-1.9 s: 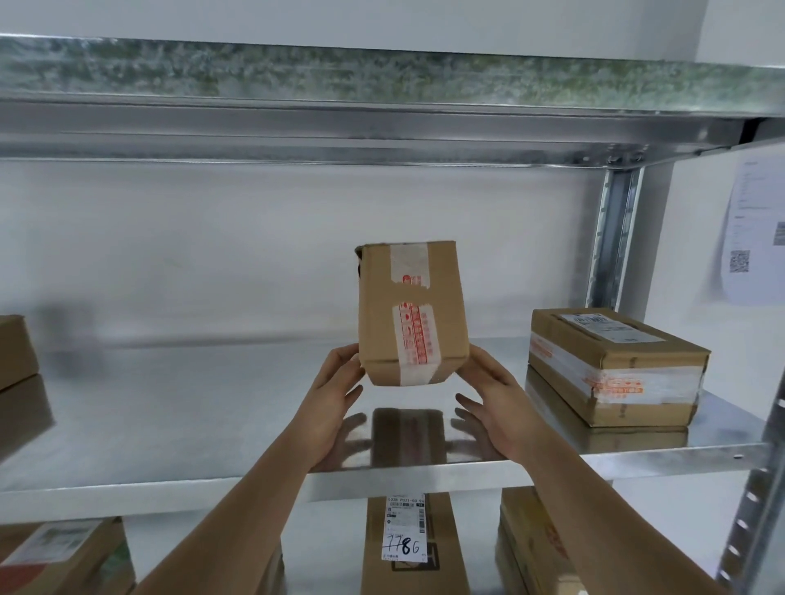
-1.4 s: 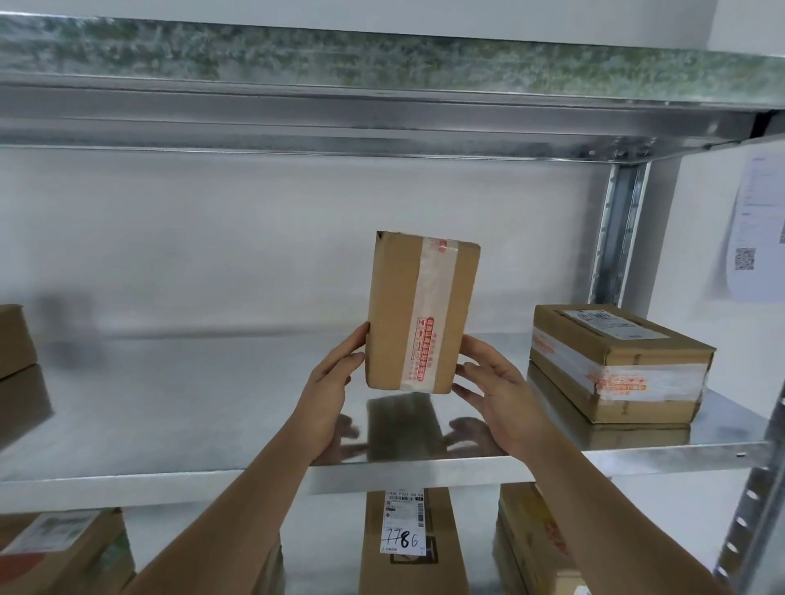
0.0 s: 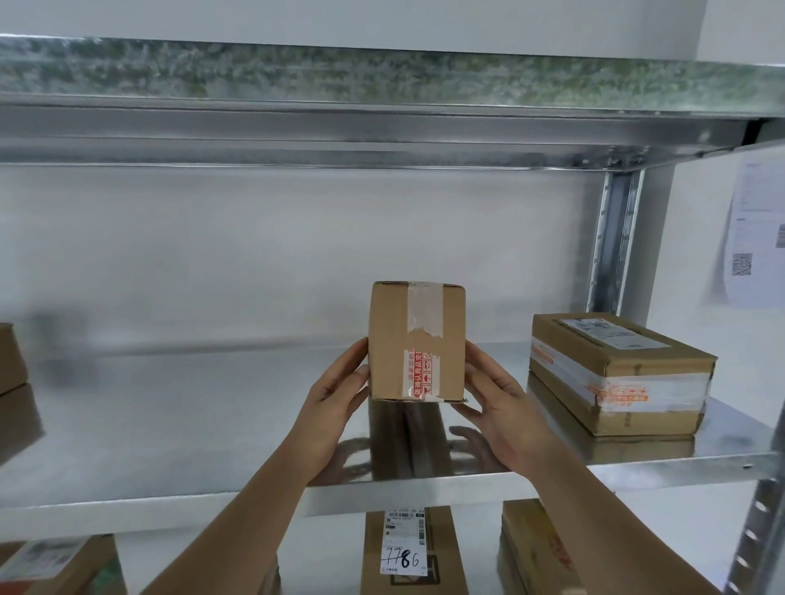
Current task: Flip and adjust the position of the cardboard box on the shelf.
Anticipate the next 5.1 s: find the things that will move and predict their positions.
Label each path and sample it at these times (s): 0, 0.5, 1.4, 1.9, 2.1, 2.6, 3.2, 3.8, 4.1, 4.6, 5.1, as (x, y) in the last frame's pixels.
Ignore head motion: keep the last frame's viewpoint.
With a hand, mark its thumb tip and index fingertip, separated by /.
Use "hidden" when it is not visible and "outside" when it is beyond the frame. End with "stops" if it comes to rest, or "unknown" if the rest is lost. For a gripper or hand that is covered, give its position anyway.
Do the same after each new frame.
cardboard box with red-printed white tape: (417, 341) (417, 343) (412, 363) (418, 385) (415, 387) (414, 389) (416, 391) (409, 386) (417, 377) (423, 389) (417, 392)
left hand: (364, 365)/(375, 338) (364, 364)/(373, 338) (330, 341)/(373, 353) (357, 355)/(369, 387) (382, 317)/(381, 363) (414, 349)/(394, 366) (414, 356)/(394, 364) (408, 340)/(386, 363) (375, 345)/(381, 345) (418, 322)/(388, 360) (409, 337)/(393, 366)
right hand: (464, 367)/(450, 340) (464, 370)/(449, 344) (453, 339)/(440, 333) (424, 344)/(427, 323) (420, 329)/(442, 339) (411, 350)/(425, 363) (417, 356)/(433, 364) (425, 326)/(429, 355) (450, 333)/(448, 356) (424, 329)/(434, 356) (412, 341)/(419, 371)

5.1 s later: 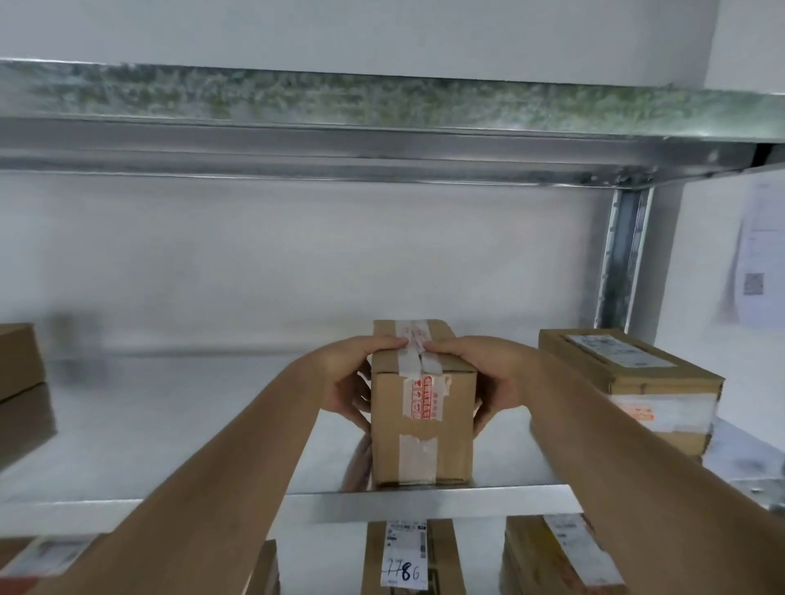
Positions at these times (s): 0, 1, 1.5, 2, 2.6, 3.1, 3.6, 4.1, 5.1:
left hand: (415, 349)/(398, 377) (402, 342)/(396, 371) (378, 341)/(377, 385) (421, 361)/(404, 383) (415, 362)/(406, 380) (416, 368)/(402, 381) (413, 361)/(398, 379) (401, 334)/(395, 363) (409, 350)/(405, 366)
right hand: (418, 353)/(424, 383) (441, 324)/(431, 369) (434, 353)/(456, 371) (426, 353)/(444, 380) (425, 361)/(441, 384) (428, 366)/(443, 384) (442, 349)/(445, 383) (449, 335)/(458, 354) (423, 351)/(426, 367)

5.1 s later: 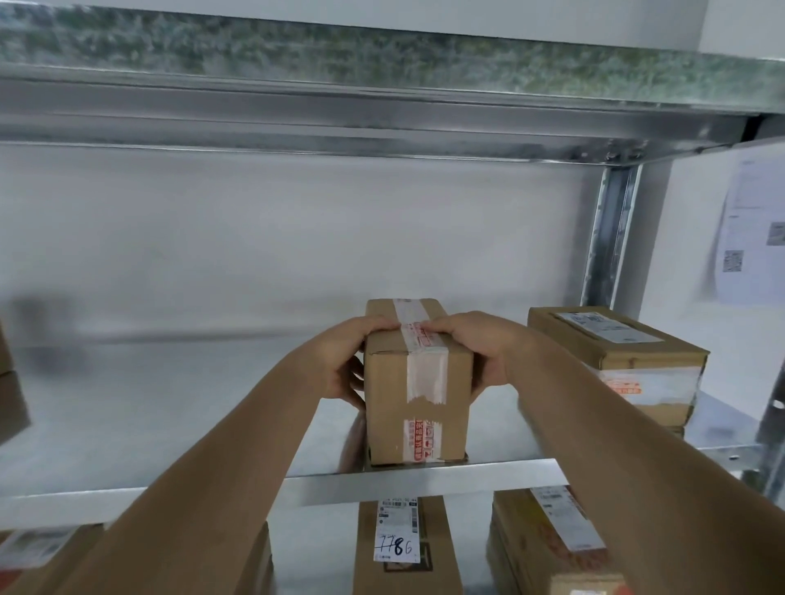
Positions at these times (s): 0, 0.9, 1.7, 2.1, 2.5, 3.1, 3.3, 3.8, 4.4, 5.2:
cardboard box with red-printed white tape: (417, 383) (415, 383) (397, 342) (402, 360) (403, 363) (405, 363) (405, 363) (404, 362) (402, 347) (408, 282)
left hand: (401, 329)/(396, 346) (400, 325)/(398, 348) (350, 259)/(365, 295) (389, 275)/(366, 315) (397, 283)/(377, 328) (399, 291)/(381, 325) (399, 294)/(380, 325) (355, 275)/(380, 318) (347, 340)/(359, 341) (355, 214)/(399, 261)
right hand: (416, 330)/(419, 346) (417, 328)/(420, 343) (446, 253)/(428, 291) (407, 274)/(419, 311) (406, 285)/(414, 318) (408, 292)/(416, 319) (408, 292)/(416, 318) (447, 273)/(425, 318) (452, 341)/(441, 338) (473, 218)/(430, 258)

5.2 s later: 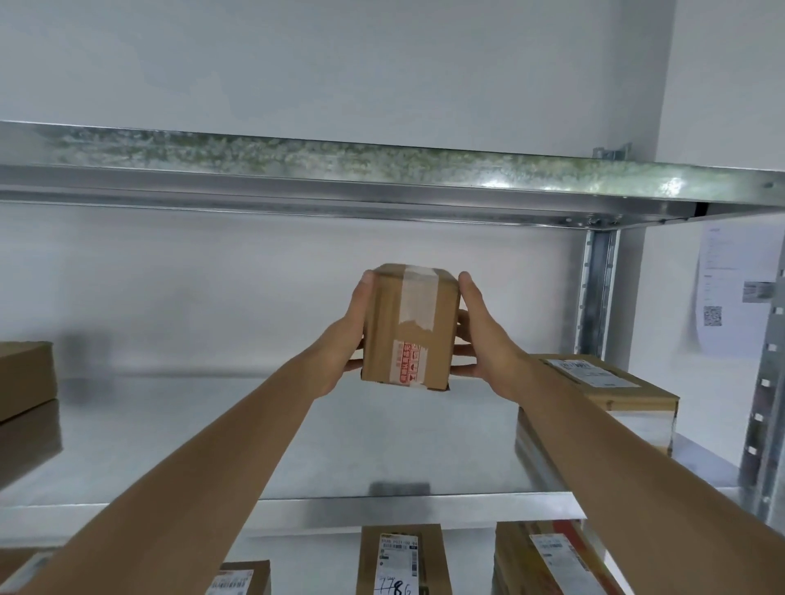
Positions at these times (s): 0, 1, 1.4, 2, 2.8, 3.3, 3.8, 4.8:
cardboard box with red-printed white tape: (410, 328) (408, 392) (407, 391) (406, 391) (402, 390) (383, 361) (385, 394) (403, 412)
left hand: (369, 273)/(403, 310) (408, 319)/(376, 369) (409, 327)/(382, 376) (408, 330)/(383, 374) (388, 319)/(370, 375) (337, 360)/(352, 339) (344, 374)/(352, 385) (356, 384)/(363, 395)
right hand: (463, 277)/(430, 308) (411, 324)/(430, 366) (413, 325)/(424, 363) (415, 328)/(426, 360) (448, 336)/(426, 373) (423, 339)/(414, 337) (424, 371)/(427, 385) (453, 388)/(433, 399)

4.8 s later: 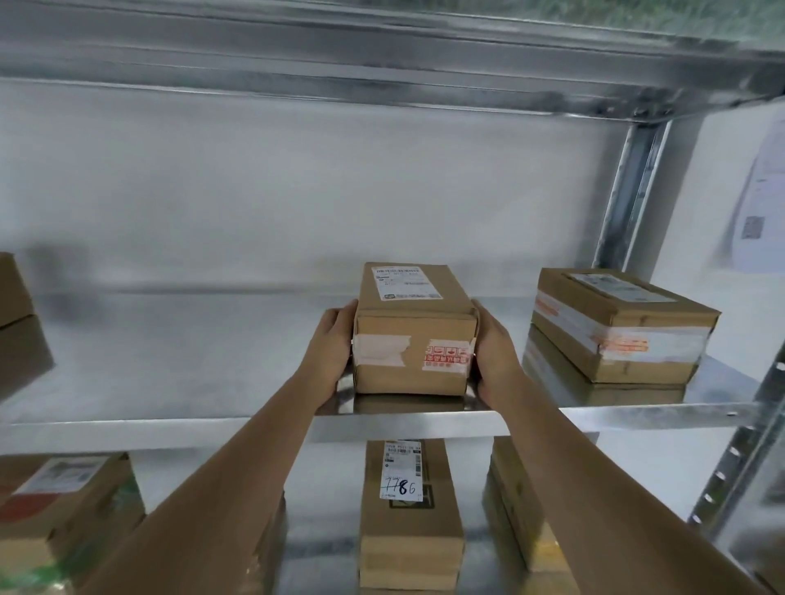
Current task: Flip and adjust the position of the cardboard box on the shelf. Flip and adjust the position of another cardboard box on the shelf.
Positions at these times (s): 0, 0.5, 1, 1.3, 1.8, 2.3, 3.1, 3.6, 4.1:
cardboard box with black logo and orange-printed tape: (623, 325) (623, 325) (623, 325) (623, 325) (623, 325) (623, 325) (625, 308) (626, 294) (623, 297)
left hand: (362, 298)/(368, 311) (344, 290)/(364, 305) (352, 244)/(342, 271) (537, 247)/(500, 254) (511, 303)/(471, 296) (465, 316)/(454, 286) (586, 295)/(596, 299) (604, 332)/(585, 305) (596, 339)/(584, 306)
right hand: (468, 303)/(445, 316) (483, 300)/(445, 321) (507, 273)/(489, 289) (617, 270)/(595, 287) (683, 277)/(660, 291) (663, 291)/(644, 301) (688, 301)/(651, 307) (680, 321)/(659, 303) (674, 330)/(653, 304)

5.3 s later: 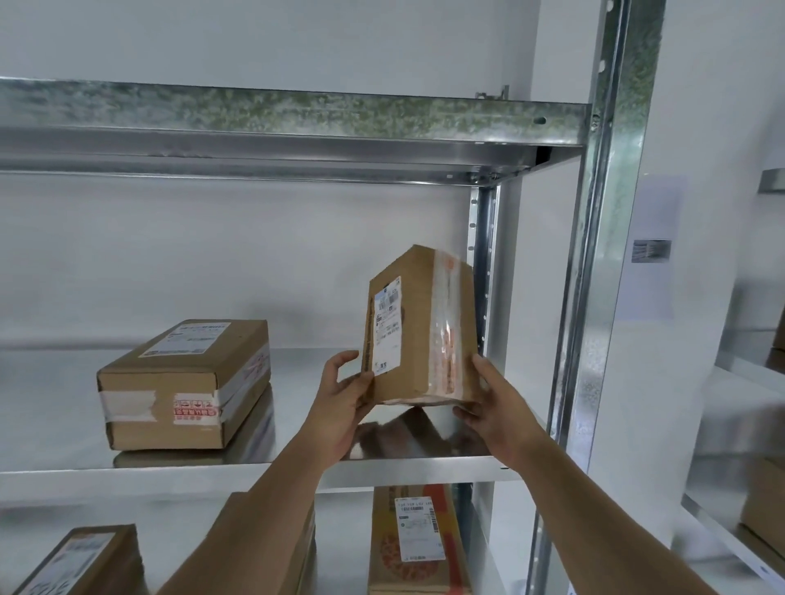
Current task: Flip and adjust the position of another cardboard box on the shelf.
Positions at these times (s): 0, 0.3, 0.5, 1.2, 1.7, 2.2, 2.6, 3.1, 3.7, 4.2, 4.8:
cardboard box with black logo and orange-printed tape: (420, 328) (416, 336) (415, 336) (413, 334) (420, 333) (418, 337) (414, 339) (403, 335) (402, 334) (411, 354) (410, 351)
left hand: (374, 374)/(367, 354) (376, 360)/(390, 360) (374, 356)/(390, 359) (373, 354)/(390, 357) (385, 374)/(386, 355) (360, 358)/(372, 354) (369, 359)/(374, 356) (358, 359)/(371, 359) (348, 359)/(363, 354) (362, 361)/(373, 349) (397, 377)/(390, 348)
right hand: (469, 360)/(456, 358) (446, 378)/(439, 354) (447, 376)/(439, 351) (450, 374)/(439, 353) (448, 374)/(448, 357) (447, 380)/(454, 352) (440, 381)/(451, 351) (450, 369)/(442, 354) (453, 374)/(451, 350) (444, 384)/(435, 359) (438, 379)/(433, 356)

